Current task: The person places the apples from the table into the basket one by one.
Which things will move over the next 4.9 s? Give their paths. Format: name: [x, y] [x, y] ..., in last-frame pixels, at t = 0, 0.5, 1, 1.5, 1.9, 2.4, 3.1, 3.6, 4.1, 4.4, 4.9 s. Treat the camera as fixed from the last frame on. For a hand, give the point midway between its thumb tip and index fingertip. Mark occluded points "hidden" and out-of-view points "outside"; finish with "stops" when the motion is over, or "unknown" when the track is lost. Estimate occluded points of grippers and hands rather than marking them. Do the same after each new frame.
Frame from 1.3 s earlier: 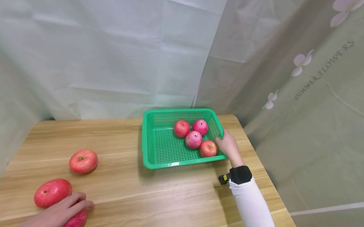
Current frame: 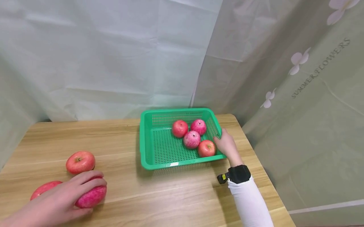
pink-red striped apple: [89, 193] [104, 180] [124, 167] [143, 166] [153, 156] [161, 148] [177, 146] [182, 147] [185, 148] [187, 149] [189, 150]
left hand: [95, 199] [107, 186] [128, 172] [144, 171] [154, 160] [162, 153] [176, 150] [184, 149] [185, 149] [186, 151] [190, 151]

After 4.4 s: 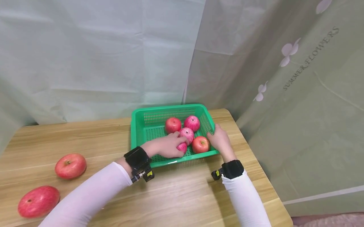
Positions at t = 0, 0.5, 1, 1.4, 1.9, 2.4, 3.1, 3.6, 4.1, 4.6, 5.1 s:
left hand: [180, 149] [183, 148] [181, 147] [180, 148] [181, 148] [180, 148] [173, 143] [167, 142] [157, 143] [146, 141] [127, 138]

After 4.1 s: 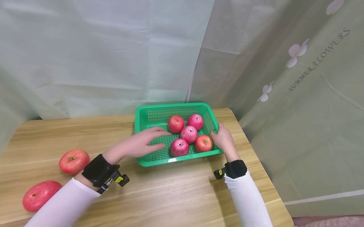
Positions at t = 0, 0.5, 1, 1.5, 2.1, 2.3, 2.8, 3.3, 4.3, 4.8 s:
left hand: [161, 141] [151, 139] [131, 135] [113, 139] [91, 145] [85, 147] [80, 153] [80, 157] [80, 162] [81, 164]

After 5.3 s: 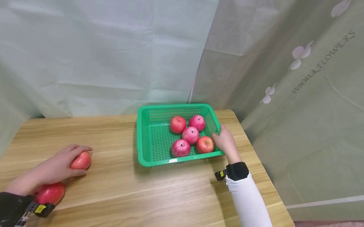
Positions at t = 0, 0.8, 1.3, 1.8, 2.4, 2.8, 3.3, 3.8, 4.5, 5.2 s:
orange-red apple: [77, 160] [77, 160] [80, 158] [87, 153] [97, 145] [110, 139] [120, 134] [130, 132] [154, 132] [167, 135]
left hand: [82, 163] [82, 162] [85, 159] [92, 153] [100, 146] [109, 140] [120, 135] [131, 133] [154, 135] [165, 138]

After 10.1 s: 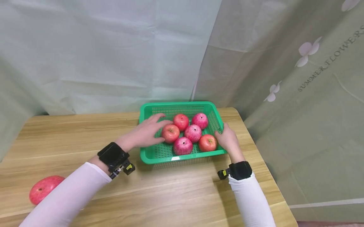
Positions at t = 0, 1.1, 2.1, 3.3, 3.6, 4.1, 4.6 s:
left hand: [162, 132] [126, 138] [71, 163] [60, 185] [57, 190] [56, 192] [59, 192]

